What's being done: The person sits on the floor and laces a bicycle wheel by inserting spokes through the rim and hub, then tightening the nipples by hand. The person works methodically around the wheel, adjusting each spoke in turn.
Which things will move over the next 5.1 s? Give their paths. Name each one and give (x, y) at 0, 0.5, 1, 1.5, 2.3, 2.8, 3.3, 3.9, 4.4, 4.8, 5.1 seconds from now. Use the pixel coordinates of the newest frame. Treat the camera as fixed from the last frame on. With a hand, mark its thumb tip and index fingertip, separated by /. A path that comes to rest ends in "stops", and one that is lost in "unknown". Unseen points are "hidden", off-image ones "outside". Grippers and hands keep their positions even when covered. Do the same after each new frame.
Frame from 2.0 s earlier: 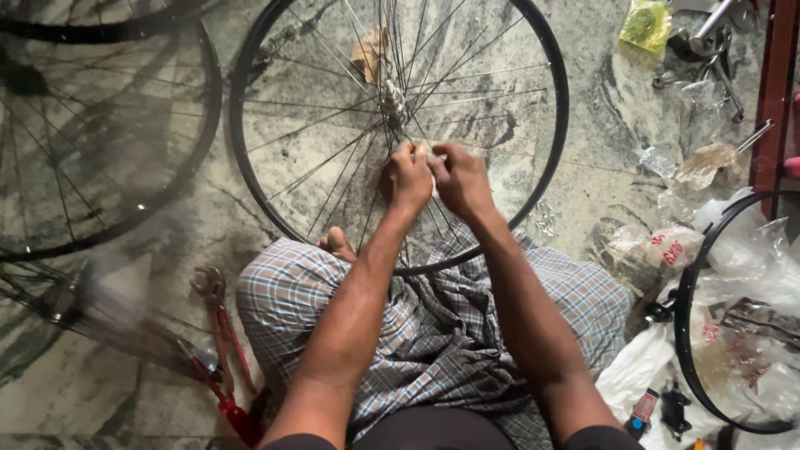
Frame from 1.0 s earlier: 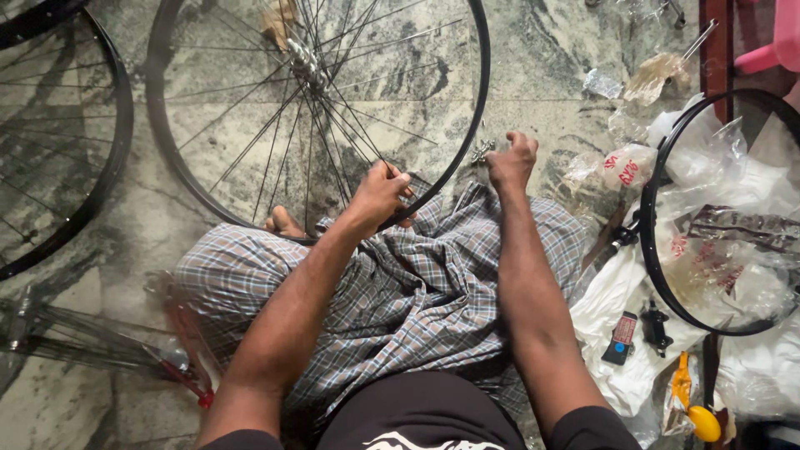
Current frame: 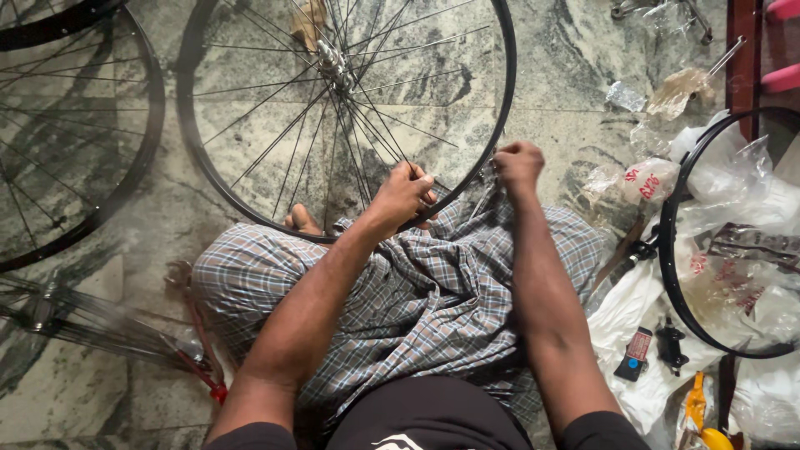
handful of small silver spoke nipples: (502, 155) (475, 202) hidden hidden hidden hidden hidden hidden hidden hidden hidden
left hand: (429, 175)/(423, 180) (432, 175)/(425, 179) (437, 178)/(429, 181) (441, 183)/(429, 183) (423, 169)/(424, 178) (435, 180)/(418, 192) (441, 189)/(428, 197) (432, 185)/(421, 197) (439, 187)/(422, 199) (439, 190)/(425, 206) (442, 191)/(426, 207)
right hand: (498, 156)/(498, 153) (480, 193)/(478, 188) (451, 218)/(453, 212) (445, 213)/(445, 215) (448, 210)/(455, 207) (440, 214)/(448, 211) stops

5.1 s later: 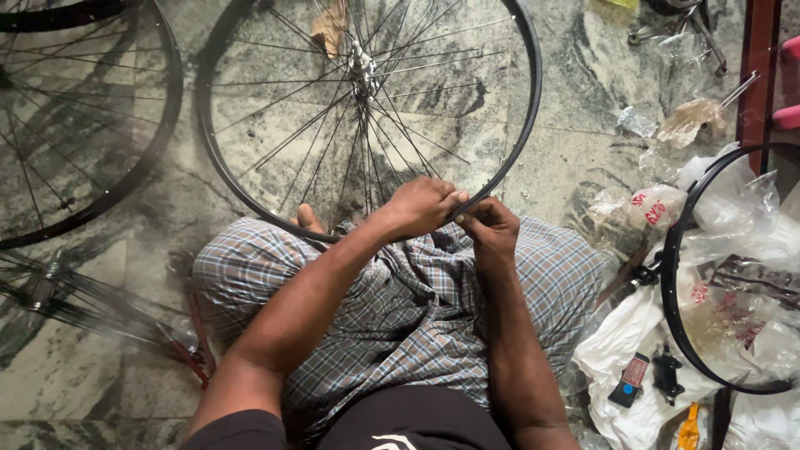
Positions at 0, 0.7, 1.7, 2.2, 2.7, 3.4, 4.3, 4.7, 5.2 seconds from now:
black bicycle wheel with silver hub and loose spokes: (366, 77) (368, 64) (365, 72) (373, 62) (368, 69) (402, 79) (391, 71) stops
left hand: (461, 194)/(443, 209) (444, 185)/(437, 191) (456, 183)/(444, 193) (450, 194)/(445, 197) (432, 201)/(411, 200) (455, 187)/(448, 192) (466, 183)/(458, 183) stops
right hand: (459, 215)/(465, 209) (453, 208)/(468, 200) (453, 208)/(468, 200) (454, 209)/(468, 200) (441, 216)/(444, 215) (511, 205)/(508, 196) (488, 213)/(489, 205) (477, 211)/(482, 210) (476, 211)/(485, 211)

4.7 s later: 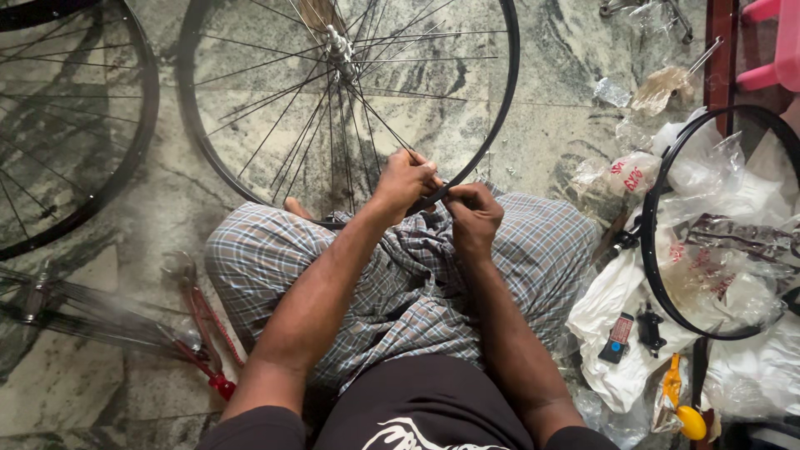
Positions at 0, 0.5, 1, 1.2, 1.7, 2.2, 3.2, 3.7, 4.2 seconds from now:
left hand: (431, 163)/(425, 167) (435, 164)/(426, 168) (433, 164)/(426, 167) (433, 165)/(425, 167) (436, 165)/(427, 170) (436, 178)/(424, 187) (438, 177)/(430, 187) stops
right hand: (447, 196)/(452, 195) (446, 196)/(454, 196) (443, 197)/(447, 193) (442, 198)/(444, 194) (441, 197)/(448, 193) (438, 201)/(445, 198) (442, 198)/(447, 195) (491, 172)/(486, 165) (495, 156)/(494, 154)

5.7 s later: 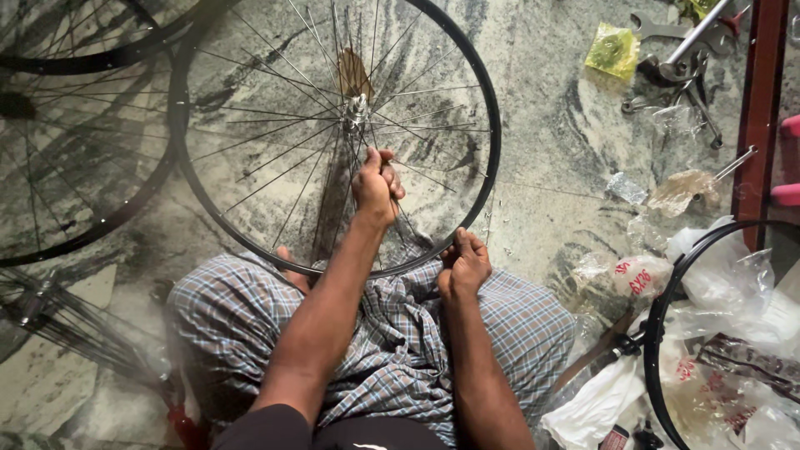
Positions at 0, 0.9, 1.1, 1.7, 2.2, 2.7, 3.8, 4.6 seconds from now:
black bicycle wheel with silver hub and loose spokes: (342, 120) (329, 128) (316, 125) (340, 125) (330, 130) stops
left hand: (369, 150)/(388, 156) (398, 246)/(391, 245) (400, 238)/(392, 235) (414, 234)/(407, 235) (411, 225)/(406, 224) (413, 229)/(405, 231) (409, 245)/(405, 239) (413, 237)/(397, 248)
right hand: (463, 232)/(465, 236) (451, 238)/(449, 242) (433, 241)/(437, 245) (429, 261)/(434, 255) (420, 257)/(422, 259) (417, 258)/(423, 258) stops

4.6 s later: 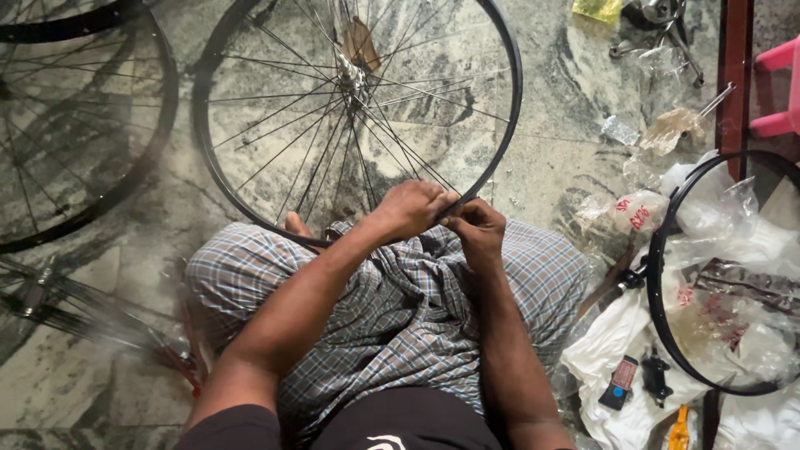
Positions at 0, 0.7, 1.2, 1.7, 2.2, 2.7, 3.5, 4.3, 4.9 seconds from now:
left hand: (447, 193)/(429, 207) (444, 199)/(437, 205) (448, 200)/(435, 209) (444, 196)/(431, 205) (446, 201)/(436, 208) (432, 198)/(422, 183) (426, 183)/(417, 175) (437, 187)/(423, 177) (438, 183)/(424, 174)
right hand: (446, 219)/(453, 214) (447, 216)/(452, 209) (450, 215)/(457, 214) (446, 222)/(452, 217) (462, 205)/(471, 205) (492, 191)/(489, 181) (483, 201)/(482, 202) (438, 214)/(441, 212) (443, 208)/(453, 206)

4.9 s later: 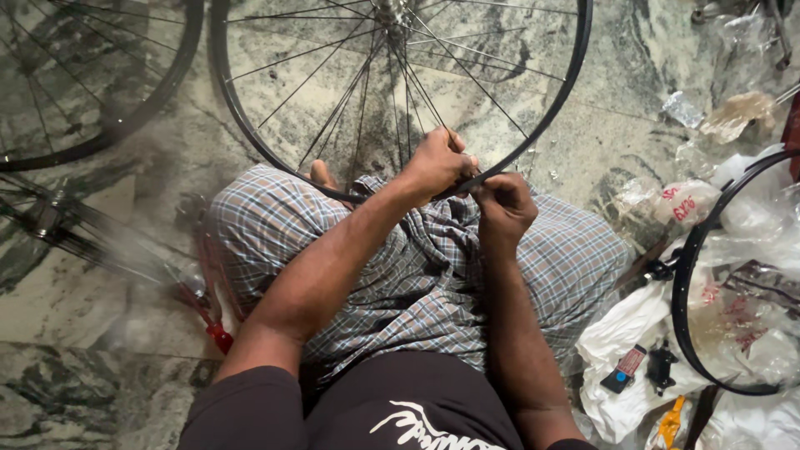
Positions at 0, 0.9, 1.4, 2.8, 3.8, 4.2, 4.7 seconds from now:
black bicycle wheel with silver hub and loose spokes: (398, 20) (404, 47) (398, 42) (397, 35) (401, 28) (405, 19) (403, 8)
left hand: (475, 158)/(461, 147) (489, 165)/(480, 169) (480, 165)/(475, 169) (482, 159)/(460, 172) (483, 163)/(464, 176) (488, 163)/(469, 170) (491, 238)/(494, 223)
right hand: (477, 188)/(489, 187) (480, 186)/(486, 182) (479, 184)/(484, 181) (477, 186)/(481, 183) (467, 169)/(461, 175) (437, 112)/(452, 97) (435, 40)/(422, 7)

